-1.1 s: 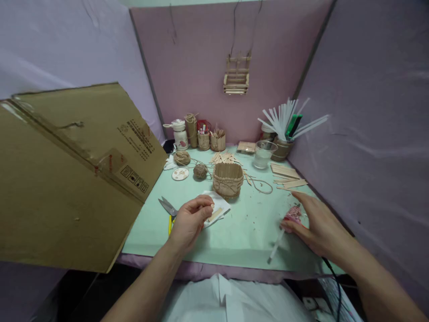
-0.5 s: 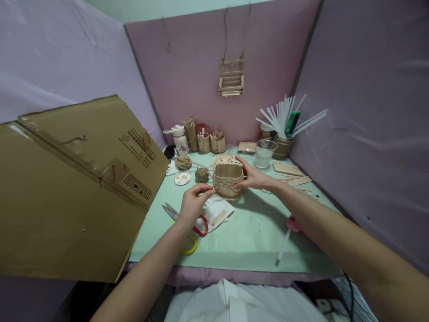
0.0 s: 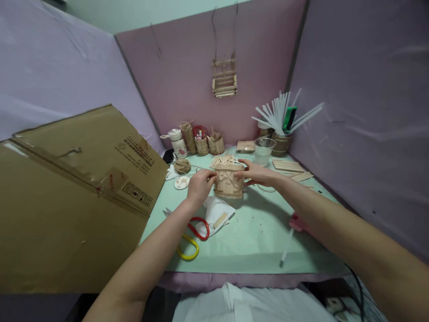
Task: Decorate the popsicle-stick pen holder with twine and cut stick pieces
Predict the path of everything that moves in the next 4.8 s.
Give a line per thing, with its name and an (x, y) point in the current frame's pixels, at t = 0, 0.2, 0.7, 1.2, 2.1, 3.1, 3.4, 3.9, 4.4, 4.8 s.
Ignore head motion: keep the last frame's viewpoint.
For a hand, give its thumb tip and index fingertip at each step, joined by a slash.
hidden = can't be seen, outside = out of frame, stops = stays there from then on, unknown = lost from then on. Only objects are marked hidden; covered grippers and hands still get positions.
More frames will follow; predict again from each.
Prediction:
left hand: (216, 176)/(218, 176) (217, 176)/(219, 176) (217, 176)/(221, 176) (217, 177)/(217, 177) (222, 177)/(216, 168) (221, 175)/(215, 171) (217, 170)/(215, 168) (208, 170)/(209, 173) (205, 202)/(196, 218) (211, 207)/(217, 204)
right hand: (234, 173)/(235, 159) (234, 173)/(234, 160) (234, 175)/(235, 159) (234, 176)/(232, 160) (233, 176)/(232, 160) (234, 175)/(234, 159) (234, 174)/(235, 158) (235, 185)/(236, 155) (290, 230)/(286, 213) (302, 242)/(296, 223)

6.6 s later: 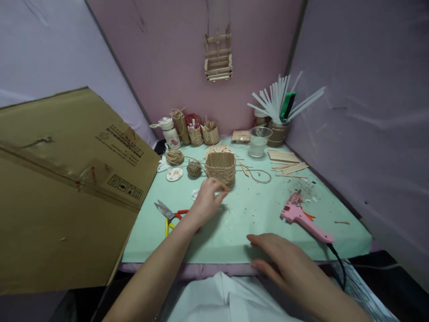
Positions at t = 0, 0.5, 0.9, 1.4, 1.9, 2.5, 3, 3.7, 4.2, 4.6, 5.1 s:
scissors with red and yellow handles: (174, 216) (165, 221) (161, 220) (218, 230) (269, 245) (256, 253) (260, 255) (268, 260) (271, 262) (272, 263) (274, 267)
short wooden stick sliver: (180, 209) (145, 217) (149, 227) (188, 222) (233, 216) (234, 231) (241, 237) (244, 235) (246, 235) (248, 237) (242, 242)
left hand: (225, 192)/(227, 193) (144, 211)/(144, 211) (146, 220)/(145, 218) (164, 217)/(165, 215) (233, 217)/(233, 217) (234, 228)/(234, 225) (243, 232)/(241, 233) (246, 237)/(246, 236) (248, 237)/(249, 236) (249, 239)/(248, 241) (244, 243)/(244, 244)
right hand: (256, 259)/(247, 242) (177, 236)/(177, 231) (177, 230)/(173, 216) (225, 253)/(230, 235) (263, 269)/(263, 254) (255, 280)/(258, 261) (261, 275)/(268, 275) (280, 297)/(278, 279) (275, 284)/(281, 283) (273, 283)/(284, 288) (278, 285)/(288, 291)

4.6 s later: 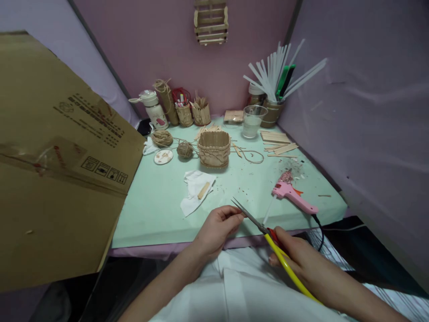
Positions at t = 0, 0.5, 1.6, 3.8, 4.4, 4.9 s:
scissors with red and yellow handles: (269, 236) (272, 238) (267, 243) hidden (248, 232) (255, 229)
short wooden stick sliver: (243, 215) (238, 219) (236, 222) (231, 213) (228, 215) (201, 199)
left hand: (245, 216)/(244, 218) (240, 220)/(239, 221) (239, 225)/(241, 224) (232, 211)/(232, 218) (231, 213)/(231, 220) (202, 196)/(204, 200)

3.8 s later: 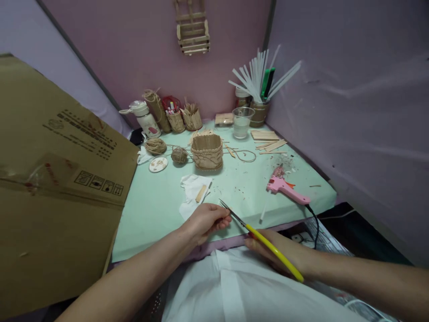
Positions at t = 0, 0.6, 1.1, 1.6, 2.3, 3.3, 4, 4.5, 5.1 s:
scissors with red and yellow handles: hidden (247, 228) (253, 225) (292, 206) (310, 210) (302, 215) (245, 217) (238, 225) (239, 227)
short wooden stick sliver: (229, 213) (227, 215) (199, 202) (186, 199) (171, 197) stops
small cut popsicle-stick piece: hidden hidden hidden hidden hidden hidden (217, 203) (208, 204) (211, 207)
left hand: (231, 211)/(231, 217) (229, 212)/(230, 219) (200, 199)/(202, 203) (206, 176)/(209, 174) (233, 159)/(237, 154) (231, 179)/(234, 180) (217, 200)/(211, 198) (210, 205)/(204, 202) (216, 207)/(214, 206)

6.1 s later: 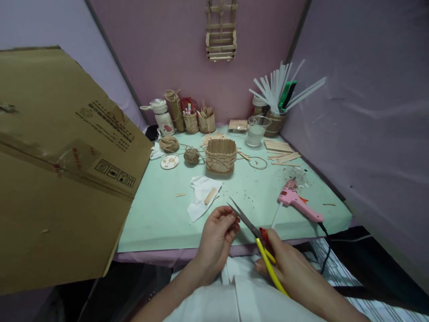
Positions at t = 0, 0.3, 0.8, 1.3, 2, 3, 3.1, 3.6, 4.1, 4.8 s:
small cut popsicle-stick piece: (236, 215) (233, 215) (235, 217) (237, 217) (236, 216) (243, 223) (242, 223) (238, 215) (238, 217) (242, 217)
left hand: (235, 214)/(232, 210) (236, 216)/(232, 212) (237, 216)/(234, 213) (237, 215)/(230, 209) (241, 219)/(232, 209) (246, 223)/(244, 223) (245, 223)/(244, 223) (241, 217)/(239, 217) stops
right hand: (259, 261)/(259, 245) (256, 260)/(259, 242) (255, 255)/(259, 246) (263, 263)/(270, 252) (264, 259)/(272, 252) (266, 267)/(270, 255) (264, 265)/(272, 252) (260, 253)/(267, 240) (257, 251)/(268, 245) (264, 251)/(266, 244)

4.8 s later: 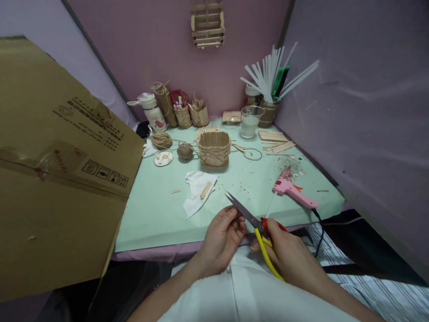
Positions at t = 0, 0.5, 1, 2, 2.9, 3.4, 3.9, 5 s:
left hand: (235, 208)/(236, 209) (238, 212)/(234, 212) (237, 212)/(235, 211) (237, 211)/(236, 210) (239, 212)/(238, 211) (239, 212)/(238, 211) (237, 211)/(235, 209) (240, 215)/(240, 213)
right hand: (259, 240)/(262, 233) (260, 248)/(270, 235) (261, 248)/(270, 235) (265, 248)/(269, 236) (260, 248)/(268, 237) (261, 245)/(266, 238) (264, 248)/(270, 236) (264, 245)/(274, 238)

